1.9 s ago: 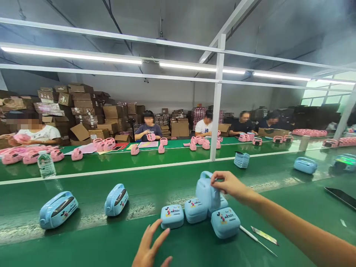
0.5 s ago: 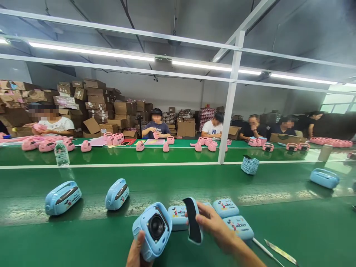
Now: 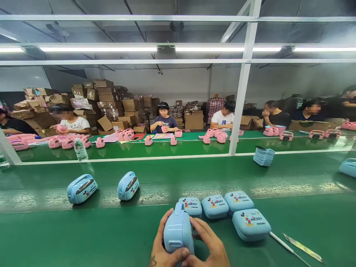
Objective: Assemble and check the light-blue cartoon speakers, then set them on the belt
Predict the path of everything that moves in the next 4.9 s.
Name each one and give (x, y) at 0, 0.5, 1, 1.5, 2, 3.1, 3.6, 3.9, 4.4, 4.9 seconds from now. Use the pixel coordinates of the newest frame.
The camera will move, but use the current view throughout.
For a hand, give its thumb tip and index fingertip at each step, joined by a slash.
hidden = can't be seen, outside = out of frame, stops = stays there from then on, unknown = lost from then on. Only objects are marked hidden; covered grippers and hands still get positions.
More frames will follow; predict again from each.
light-blue speaker with handle: (178, 233) (181, 238) (181, 242) (184, 248) (183, 252) (181, 253) (180, 251) (178, 240) (187, 244) (187, 242)
light-blue Mickey front cover: (189, 234) (187, 239) (174, 242) (190, 249) (193, 253) (191, 254) (190, 253) (182, 244) (187, 228) (186, 226)
left hand: (185, 250)/(171, 211) (177, 244)/(176, 214) (165, 229)/(179, 228) (177, 235)/(181, 223) (184, 244)/(182, 221) (186, 244)/(179, 224) (181, 240)/(176, 222) (171, 248)/(165, 218) outside/(184, 225) outside/(184, 226)
right hand: (184, 261)/(188, 221) (187, 266)/(188, 225) (194, 263)/(189, 223) outside/(184, 228) outside/(184, 234) outside/(186, 234) outside/(183, 233) (198, 244)/(191, 218) outside/(189, 224) (199, 250)/(191, 223)

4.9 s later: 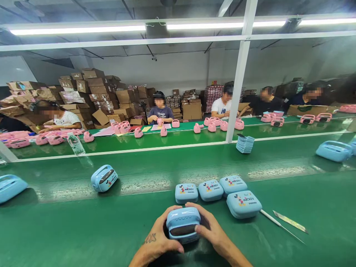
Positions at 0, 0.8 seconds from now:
light-blue speaker with handle: (183, 225) (196, 237)
left hand: (184, 254)/(181, 211) (205, 259)/(194, 222)
right hand: (194, 231)/(187, 208) (214, 211)/(197, 217)

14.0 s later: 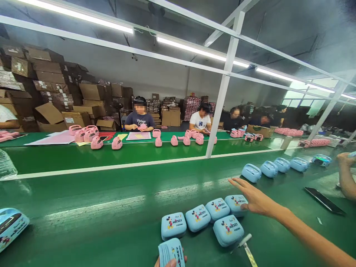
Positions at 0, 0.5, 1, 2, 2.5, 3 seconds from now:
stack of light-blue speaker covers: hidden outside outside outside outside (182, 265)
right hand: (243, 211)/(228, 183) outside outside (191, 266)/(187, 242) outside/(186, 257) (205, 255)/(193, 227)

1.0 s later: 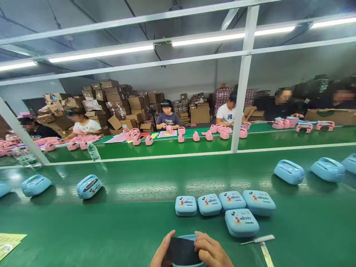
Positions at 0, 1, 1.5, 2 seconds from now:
stack of light-blue speaker covers: (185, 251) (195, 239) (197, 248) (188, 230)
left hand: (170, 235)/(179, 232) (191, 243)/(189, 222) (185, 223)/(198, 241) (183, 218)/(194, 232)
right hand: (200, 254)/(196, 263) (202, 239)/(200, 221) (204, 245)/(198, 231) (211, 232)/(205, 209)

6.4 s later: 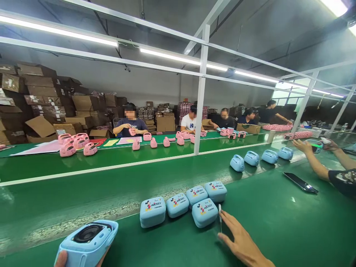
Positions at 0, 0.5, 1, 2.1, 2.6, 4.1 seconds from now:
light-blue speaker with handle: hidden hidden (100, 247) (107, 254) (109, 255) (117, 266)
light-blue Mickey front cover: (152, 207) (152, 207) (152, 207) (151, 210) (154, 211) (130, 254)
right hand: (219, 232)/(218, 212) (230, 232)/(216, 213) (211, 220)/(205, 210) (157, 224)/(146, 203) (159, 217)/(152, 205) outside/(131, 236)

